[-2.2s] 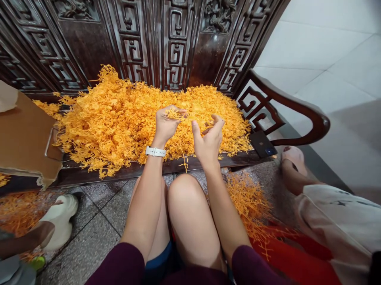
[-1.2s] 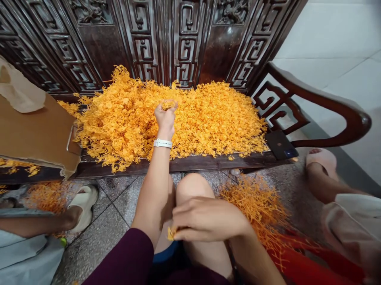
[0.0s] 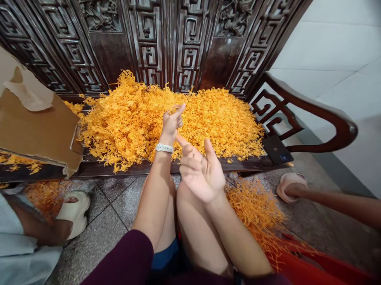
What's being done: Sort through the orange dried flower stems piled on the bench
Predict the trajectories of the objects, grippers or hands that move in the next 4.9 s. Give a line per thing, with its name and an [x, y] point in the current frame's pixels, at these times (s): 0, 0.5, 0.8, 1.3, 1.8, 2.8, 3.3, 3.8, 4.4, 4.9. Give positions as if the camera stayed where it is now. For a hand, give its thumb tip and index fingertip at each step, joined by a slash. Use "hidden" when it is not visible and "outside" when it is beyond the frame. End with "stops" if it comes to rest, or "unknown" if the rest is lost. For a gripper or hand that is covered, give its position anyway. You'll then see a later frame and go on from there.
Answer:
orange flower stem: [176, 109] [198, 126] [208, 134] [169, 104] [189, 119] [185, 108] [189, 120] [213, 141] [195, 134] [188, 118]
left hand: [186, 103]/[181, 111] [211, 132]/[207, 124] [208, 139]/[214, 133] [178, 108]/[175, 106] [188, 125]/[195, 115] [194, 114]/[191, 108] [186, 123]/[192, 111] [210, 134]/[218, 129] [199, 123]/[204, 118] [189, 125]/[194, 117]
right hand: [197, 164]/[175, 173] [218, 139]/[221, 135] [229, 138]/[223, 149] [210, 247]/[203, 254] [205, 143]/[203, 141] [172, 265]/[176, 255] [200, 151]/[193, 153] [212, 144]/[219, 138] [200, 161]/[197, 166] [211, 161]/[178, 172]

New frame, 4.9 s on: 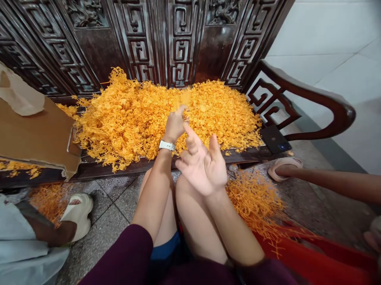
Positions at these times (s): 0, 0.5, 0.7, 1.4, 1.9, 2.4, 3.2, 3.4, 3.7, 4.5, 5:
orange flower stem: [183, 113] [207, 135] [209, 137] [192, 123] [211, 135] [187, 116] [203, 128] [203, 130] [198, 128] [177, 120] [183, 134]
left hand: [184, 121]/[189, 112] [204, 131]/[209, 127] [206, 131]/[210, 128] [192, 122]/[194, 118] [206, 134]/[211, 130] [187, 119]/[192, 115] [197, 126]/[203, 124] [198, 128]/[205, 126] [196, 121]/[202, 121] [182, 113]/[179, 110] [188, 107]/[183, 110]
right hand: [201, 154]/[171, 167] [208, 134]/[210, 131] [210, 137]/[210, 139] [209, 139]/[188, 141] [215, 136]/[215, 142] [177, 257]/[179, 258] [215, 136]/[223, 136] [216, 136]/[216, 142] [207, 140]/[210, 151] [223, 186]/[192, 186] [253, 166]/[253, 171]

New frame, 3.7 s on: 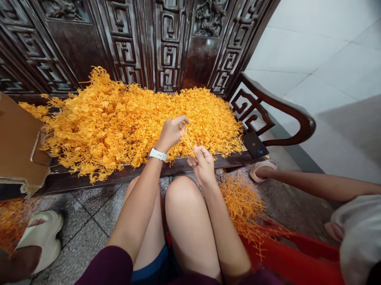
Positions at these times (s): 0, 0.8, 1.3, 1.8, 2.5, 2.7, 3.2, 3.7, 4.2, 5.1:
orange flower stem: [185, 133] [164, 124] [170, 139] [159, 133] [232, 168] hidden hidden hidden hidden hidden
orange flower stem: hidden hidden hidden hidden hidden hidden hidden hidden [152, 129] [176, 118]
left hand: [184, 126]/[189, 126] [169, 117]/[167, 114] [175, 112]/[170, 114] [152, 106]/[158, 111] unknown
right hand: [194, 146]/[197, 156] [210, 200]/[178, 200] [240, 180]/[239, 184] [220, 125]/[219, 124] [232, 175]/[232, 176] unknown

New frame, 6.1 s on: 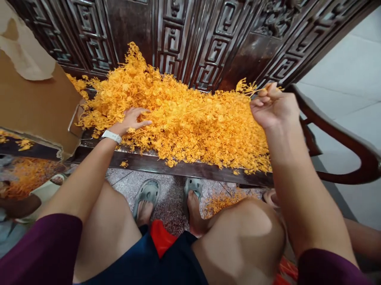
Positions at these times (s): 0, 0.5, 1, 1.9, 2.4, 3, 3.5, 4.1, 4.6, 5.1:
orange flower stem: [229, 99] [288, 74] [337, 6] [302, 65] [345, 108] [325, 82] [308, 77] [241, 114] [221, 117] [219, 131]
left hand: [152, 121]/[149, 112] [150, 130]/[146, 116] [152, 119]/[151, 101] [171, 113]/[179, 105] [170, 49]/[135, 29] [173, 42]/[164, 34] [282, 119]/[260, 129] [235, 130]/[224, 143] [232, 128]/[226, 139] [232, 137]/[226, 141]
right hand: [263, 91]/[268, 94] [364, 23]/outside outside outside outside outside outside/[326, 88] [243, 138]/[238, 133] [236, 126]/[233, 136] [241, 117]/[236, 135]

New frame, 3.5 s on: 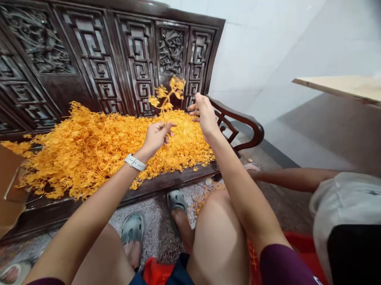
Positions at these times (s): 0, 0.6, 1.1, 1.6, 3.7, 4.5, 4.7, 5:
orange flower stem: [170, 97] [161, 124] [152, 130] [157, 140] [144, 144] [135, 136] [145, 138] [148, 138]
left hand: [175, 120]/[174, 129] [163, 135]/[160, 148] [163, 135]/[163, 144] [168, 141]/[165, 146] [158, 139]/[150, 151] [130, 124]/[136, 126] [143, 130]/[146, 128] [149, 134]/[152, 134]
right hand: [198, 94]/[187, 99] [163, 139]/[165, 137] [162, 133]/[167, 140] [163, 126]/[170, 139] unknown

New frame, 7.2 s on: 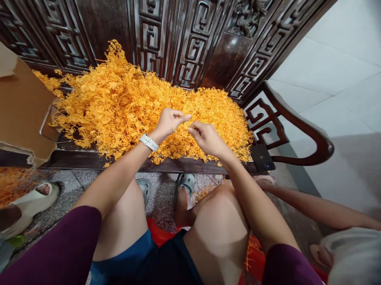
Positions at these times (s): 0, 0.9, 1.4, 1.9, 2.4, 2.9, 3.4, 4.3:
orange flower stem: [186, 121] [189, 119] [187, 118] [184, 116] [159, 102] [193, 127] [175, 119] [186, 117]
right hand: [187, 131]/[191, 138] [194, 117]/[195, 125] [181, 143]/[171, 158] [206, 118]/[205, 127] [209, 116]/[199, 125] [193, 132]/[196, 129] [184, 159]/[201, 164] [197, 124]/[204, 129]

